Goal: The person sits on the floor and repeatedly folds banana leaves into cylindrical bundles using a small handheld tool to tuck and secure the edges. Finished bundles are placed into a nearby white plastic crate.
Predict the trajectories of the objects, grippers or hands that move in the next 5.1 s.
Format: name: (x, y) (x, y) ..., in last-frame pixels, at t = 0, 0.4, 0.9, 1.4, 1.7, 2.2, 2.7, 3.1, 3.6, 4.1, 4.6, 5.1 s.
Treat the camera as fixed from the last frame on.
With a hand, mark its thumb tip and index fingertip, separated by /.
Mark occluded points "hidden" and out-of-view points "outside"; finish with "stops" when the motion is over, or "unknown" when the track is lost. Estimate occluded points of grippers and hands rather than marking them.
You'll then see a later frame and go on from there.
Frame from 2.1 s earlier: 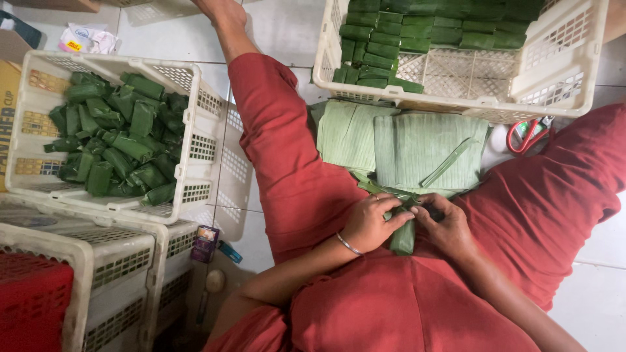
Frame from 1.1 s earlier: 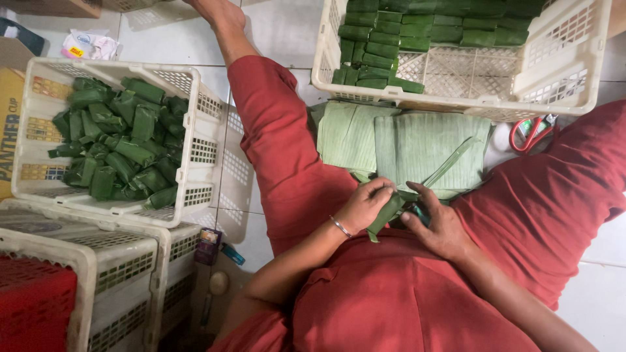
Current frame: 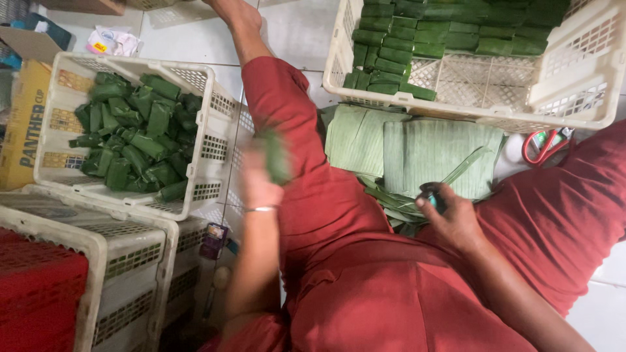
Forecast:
folded banana leaf bundle: (275, 156) (128, 114) stops
small teal stapler: (431, 197) (416, 161) (421, 173) (430, 172) (425, 199) (445, 168) (437, 178) (419, 193) hidden hidden hidden (444, 172)
small banana leaf piece: (356, 140) (356, 140) (358, 143) (361, 143) (376, 157) (403, 165) (410, 170) (403, 170) (411, 186) (416, 193) (416, 187) (415, 173)
small green leaf roll: hidden hidden hidden hidden hidden hidden hidden hidden (394, 83) (392, 91) (392, 96) (425, 176)
left hand: (266, 153)/(274, 149) (334, 131)/(330, 122) (340, 124)/(334, 122) (348, 122)/(341, 126) (347, 138)/(347, 139) (400, 145)/(408, 140) (403, 157)/(396, 162) (407, 166)/(398, 170) (414, 179)/(408, 178) (419, 187)/(415, 188) (419, 182)/(413, 183) (413, 163)/(417, 165)
right hand: (417, 203)/(424, 188) (413, 166)/(413, 146) (407, 174)/(414, 165) (416, 170)/(420, 167) (416, 174)/(408, 159) (426, 166)/(432, 163) (423, 178)/(431, 161) (407, 187)/(411, 166) (408, 90)/(399, 88) (395, 107)/(392, 95) (391, 109)/(395, 88) (426, 185)/(421, 166)

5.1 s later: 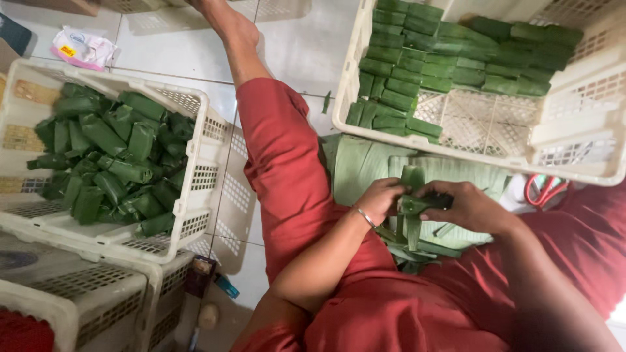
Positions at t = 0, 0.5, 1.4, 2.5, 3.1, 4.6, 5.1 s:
small teal stapler: (442, 202) (455, 218) hidden (443, 193) (443, 192) (430, 218) (433, 218)
small banana leaf piece: (412, 200) (411, 195) (412, 196) (424, 187) (423, 187) hidden hidden
small green leaf roll: (421, 203) (414, 195) (409, 207) (424, 187) (423, 187) hidden hidden
large banana leaf wrapper: (455, 186) (455, 186) (455, 186) (455, 186) (447, 199) (436, 227) (437, 240)
left hand: (407, 187)/(411, 188) (411, 187)/(412, 184) (410, 193)/(412, 197) (387, 182)/(371, 171) (396, 173)/(384, 166) (406, 207)/(407, 190) (406, 203)/(409, 188)
right hand: (424, 215)/(419, 195) (431, 210)/(436, 196) (415, 227)/(413, 209) (424, 189)/(431, 180) (423, 189)/(430, 179) (416, 217)/(416, 197) (417, 215)/(426, 193)

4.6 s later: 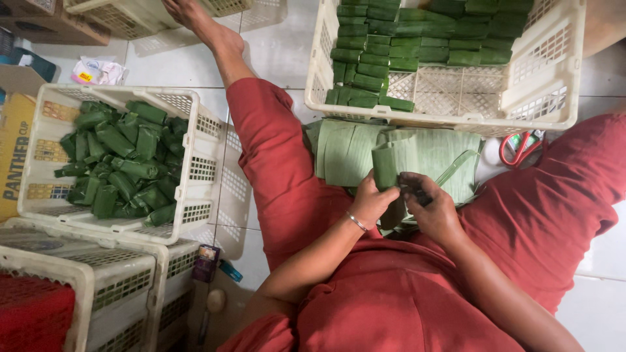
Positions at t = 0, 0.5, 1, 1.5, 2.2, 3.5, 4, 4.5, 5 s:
small teal stapler: (420, 196) (423, 195) (424, 214) (419, 216) (424, 199) (412, 219) (405, 225) (445, 208) (440, 228)
large banana leaf wrapper: (393, 176) (398, 187) (393, 211) (387, 221) (390, 225) (374, 233) (369, 237) (391, 187) (400, 224)
left hand: (398, 188)/(397, 173) (397, 184)/(399, 171) (399, 195)/(397, 184) (383, 191)/(390, 187) (398, 199)/(392, 188) (399, 206)/(395, 202) (392, 210)/(392, 212) (371, 165)/(391, 171) (410, 218)/(404, 186)
right hand: (406, 195)/(405, 177) (407, 193)/(414, 173) (403, 186)/(404, 186) (403, 188)/(402, 185) (405, 196)/(404, 189) (398, 229)/(405, 201) (398, 226)/(401, 208) (426, 201)/(429, 178) (425, 210)/(425, 202)

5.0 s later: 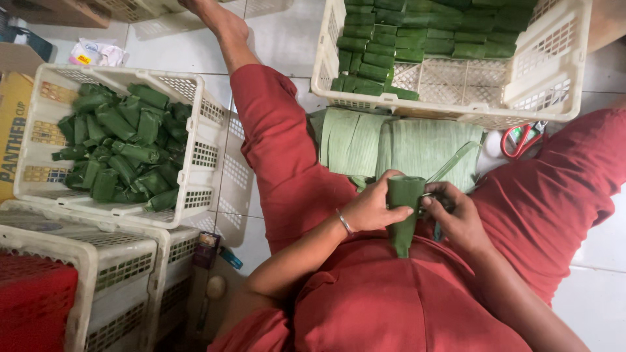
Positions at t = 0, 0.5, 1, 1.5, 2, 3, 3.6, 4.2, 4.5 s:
small teal stapler: (439, 220) (432, 224) (418, 219) (427, 221) (430, 223) (416, 233) (408, 222) (427, 199) (436, 191)
large banana leaf wrapper: (403, 212) (399, 227) (392, 234) (396, 233) (399, 235) (388, 210) (384, 223) (382, 206) (291, 156)
left hand: (410, 209)/(405, 178) (396, 202)/(403, 197) (389, 210)/(391, 203) (382, 213)/(392, 209) (396, 216)/(392, 207) (388, 185)/(395, 192) (397, 207)/(394, 205) (382, 187)/(395, 191) (274, 156)/(285, 147)
right hand: (425, 202)/(425, 194) (416, 200)/(414, 196) (398, 218)/(399, 206) (408, 223)/(405, 213) (411, 218)/(411, 210) (415, 208)/(404, 200) (395, 230)/(410, 210) (423, 201)/(420, 195) (435, 184)/(429, 186)

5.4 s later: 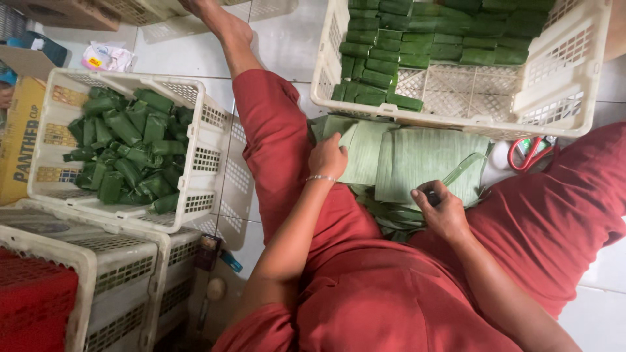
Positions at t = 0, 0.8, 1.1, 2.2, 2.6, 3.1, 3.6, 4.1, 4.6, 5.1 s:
small teal stapler: (431, 197) (436, 210) (448, 199) (491, 64) (477, 99) (458, 145) (438, 196) (436, 198) (434, 201) (433, 203)
small banana leaf piece: (358, 150) (409, 187) (421, 178) (405, 197) (408, 209) (410, 211) (409, 192) (410, 180) (408, 178) (403, 184)
small green leaf roll: hidden hidden hidden (483, 55) (468, 53) (457, 69) (416, 184) (415, 190) (406, 189) (405, 187)
left hand: (345, 148)/(339, 142) (392, 180)/(391, 167) (406, 175)/(400, 173) (400, 195)/(404, 191) (405, 206)/(407, 205) (405, 207)/(407, 202) (403, 180)/(413, 179) (407, 181)/(414, 175) (404, 183)/(410, 183) (406, 187)/(410, 186)
right hand: (415, 194)/(420, 191) (416, 196)/(416, 188) (427, 195)/(443, 179) (481, 61)/(480, 54) (457, 64)/(461, 43) (460, 78)/(468, 64) (425, 189)/(424, 174) (422, 200)/(422, 189) (408, 207)/(404, 193) (416, 191)/(417, 178)

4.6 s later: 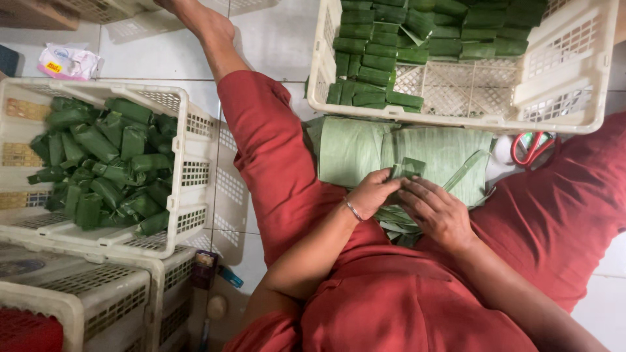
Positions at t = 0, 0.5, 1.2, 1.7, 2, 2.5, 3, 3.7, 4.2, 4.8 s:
small teal stapler: (435, 197) (433, 199) (446, 193) (442, 191) (441, 189) (442, 189) (431, 207) (434, 197) (427, 198) (436, 215)
small banana leaf piece: (408, 176) (403, 182) (423, 169) (423, 165) (421, 164) (417, 166) (409, 179) hidden hidden hidden
small green leaf roll: (405, 187) (403, 184) (423, 169) (423, 165) (421, 164) (417, 166) (409, 179) hidden hidden hidden
large banana leaf wrapper: (440, 159) (440, 159) (440, 159) (440, 159) (443, 170) (435, 167) (437, 195) (428, 192) (430, 195) (422, 226)
left hand: (401, 179)/(407, 178) (404, 184)/(407, 183) (383, 167)/(375, 157) (385, 170)/(369, 168) (378, 158)/(370, 153) (386, 153)/(382, 158) (391, 174)/(397, 163) (404, 185)/(402, 176) (405, 183)/(405, 168) (412, 203)/(409, 181)
right hand: (409, 206)/(406, 192) (415, 188)/(415, 175) (426, 167)/(429, 162) (427, 161)/(430, 155) (426, 160)/(429, 153) (424, 164)/(427, 154) (419, 181)/(425, 174) (421, 194)/(416, 178) (408, 198)/(420, 170) (419, 186)/(416, 183)

